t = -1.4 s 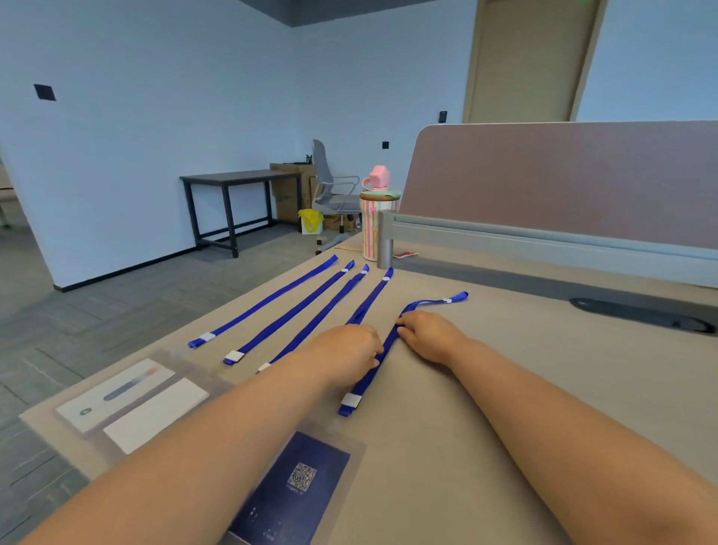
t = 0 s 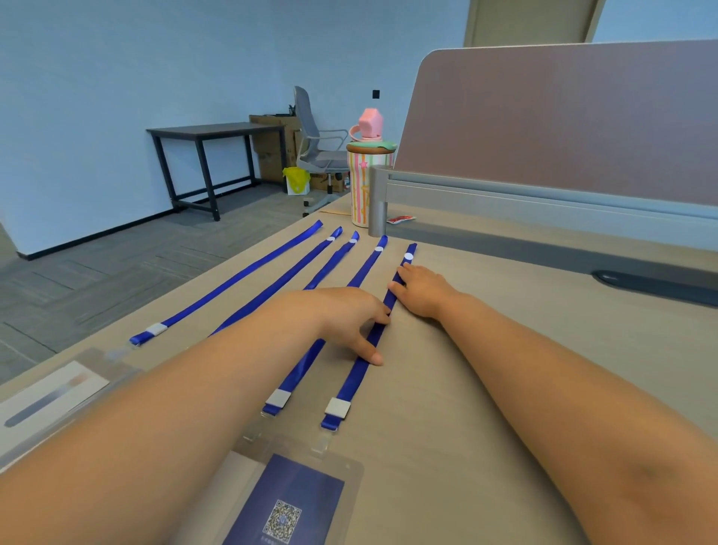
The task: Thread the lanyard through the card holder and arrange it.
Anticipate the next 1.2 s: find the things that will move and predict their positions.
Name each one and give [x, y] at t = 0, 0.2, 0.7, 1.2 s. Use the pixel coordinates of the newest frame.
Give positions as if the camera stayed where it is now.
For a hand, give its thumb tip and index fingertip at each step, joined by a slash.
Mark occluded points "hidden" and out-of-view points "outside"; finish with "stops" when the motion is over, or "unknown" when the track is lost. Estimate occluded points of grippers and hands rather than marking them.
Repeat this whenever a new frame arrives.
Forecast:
left hand: [384, 355]/[397, 314] [381, 357]/[392, 315] [305, 513]/[320, 462] [287, 524]/[313, 468]
right hand: [389, 282]/[397, 269] [388, 284]/[393, 268] [340, 378]/[346, 343] [341, 387]/[353, 345]

